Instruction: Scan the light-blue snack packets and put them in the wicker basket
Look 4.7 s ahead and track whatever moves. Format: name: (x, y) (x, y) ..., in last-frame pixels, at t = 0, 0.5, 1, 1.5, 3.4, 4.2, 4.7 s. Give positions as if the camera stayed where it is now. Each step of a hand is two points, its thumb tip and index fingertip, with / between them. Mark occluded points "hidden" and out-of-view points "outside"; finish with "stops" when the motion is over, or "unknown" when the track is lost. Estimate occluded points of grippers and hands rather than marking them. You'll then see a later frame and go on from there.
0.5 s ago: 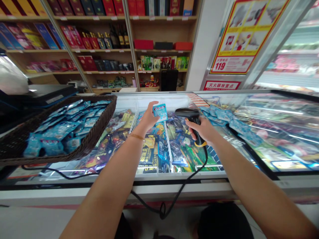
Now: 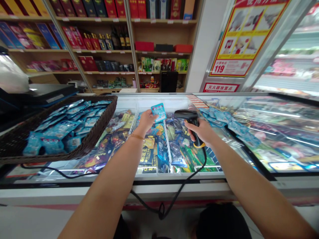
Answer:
black and yellow barcode scanner: (191, 122) (190, 123) (189, 123) (207, 118) (188, 122) (188, 122) (186, 124)
light-blue snack packet: (159, 112) (159, 109) (158, 108) (169, 109) hidden hidden hidden
left hand: (159, 117)/(157, 115) (156, 113)/(154, 110) (156, 113)/(153, 110) (168, 112)/(163, 110) unknown
right hand: (183, 124)/(187, 124) (182, 126)/(189, 129) (182, 126)/(187, 130) (197, 118)/(202, 121) (179, 122)/(185, 124) (179, 123)/(184, 124) (177, 125)/(182, 126)

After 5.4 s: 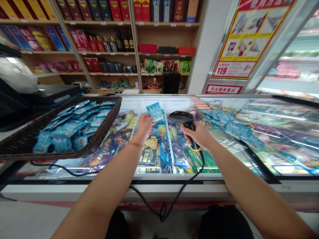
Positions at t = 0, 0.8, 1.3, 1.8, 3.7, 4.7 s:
black and yellow barcode scanner: (187, 125) (188, 124) (229, 116) (276, 128) (187, 125) (186, 123)
light-blue snack packet: (155, 112) (154, 111) (182, 111) (212, 111) hidden hidden
light-blue snack packet: hidden hidden hidden hidden (94, 92) (156, 108)
left hand: (157, 115)/(150, 116) (155, 116)/(149, 116) (180, 114)/(177, 111) (223, 114)/(217, 112) (100, 98)/(96, 98) (158, 113)/(153, 114)
right hand: (179, 128)/(184, 130) (179, 128)/(185, 131) (218, 116)/(224, 121) (259, 125)/(268, 129) (178, 126)/(183, 128) (179, 127)/(182, 127)

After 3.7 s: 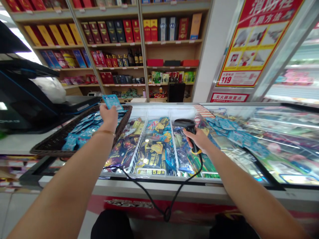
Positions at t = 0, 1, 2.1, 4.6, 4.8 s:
black and yellow barcode scanner: (190, 131) (189, 129) (201, 127) (185, 130) (185, 129)
light-blue snack packet: (112, 102) (162, 116) (168, 116) hidden hidden
light-blue snack packet: hidden hidden hidden (115, 108) (122, 97)
left hand: (116, 107)/(113, 107) (164, 120)/(160, 120) (168, 121)/(166, 121) (116, 109)/(113, 110) (123, 99)/(121, 100)
right hand: (182, 131)/(186, 134) (182, 132)/(185, 133) (193, 127)/(197, 130) (176, 131)/(182, 131) (177, 130)/(182, 131)

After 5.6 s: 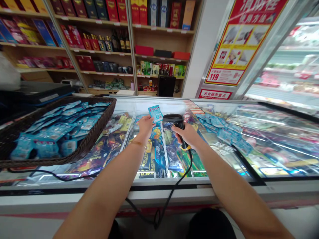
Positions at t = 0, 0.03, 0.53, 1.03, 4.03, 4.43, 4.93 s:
black and yellow barcode scanner: (178, 126) (178, 126) (179, 126) (224, 124) (182, 126) (183, 127) (179, 127)
light-blue snack packet: (156, 114) (155, 113) (156, 114) (188, 110) hidden hidden hidden
light-blue snack packet: hidden hidden hidden hidden (102, 87) (150, 108) (153, 111)
left hand: (155, 118)/(154, 117) (155, 118)/(154, 117) (155, 119)/(154, 118) (193, 113)/(190, 112) (108, 93)/(96, 83) (151, 112)/(148, 111) (153, 117)/(151, 116)
right hand: (171, 128)/(177, 130) (171, 128)/(177, 130) (170, 128)/(177, 130) (214, 123)/(220, 127) (173, 128)/(178, 129) (175, 128)/(178, 128) (171, 131)/(176, 132)

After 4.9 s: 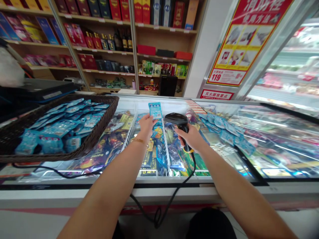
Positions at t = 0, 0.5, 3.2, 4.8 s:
right hand: (174, 130)/(179, 131) (173, 130)/(179, 132) (171, 127)/(175, 128) (177, 123)/(182, 125)

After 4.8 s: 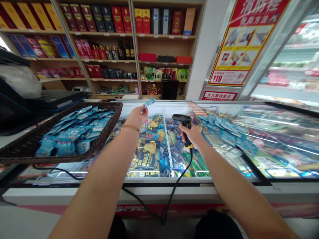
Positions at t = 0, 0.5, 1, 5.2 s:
black and yellow barcode scanner: (185, 125) (183, 127) (181, 127) (178, 130)
light-blue snack packet: (149, 103) (155, 113) (156, 112) hidden
left hand: (144, 106)/(141, 105) (159, 120)/(154, 116) (159, 116)/(158, 117) (103, 119)/(102, 119)
right hand: (177, 126)/(181, 128) (175, 127)/(180, 128) (174, 129)/(178, 130) (170, 130)/(175, 133)

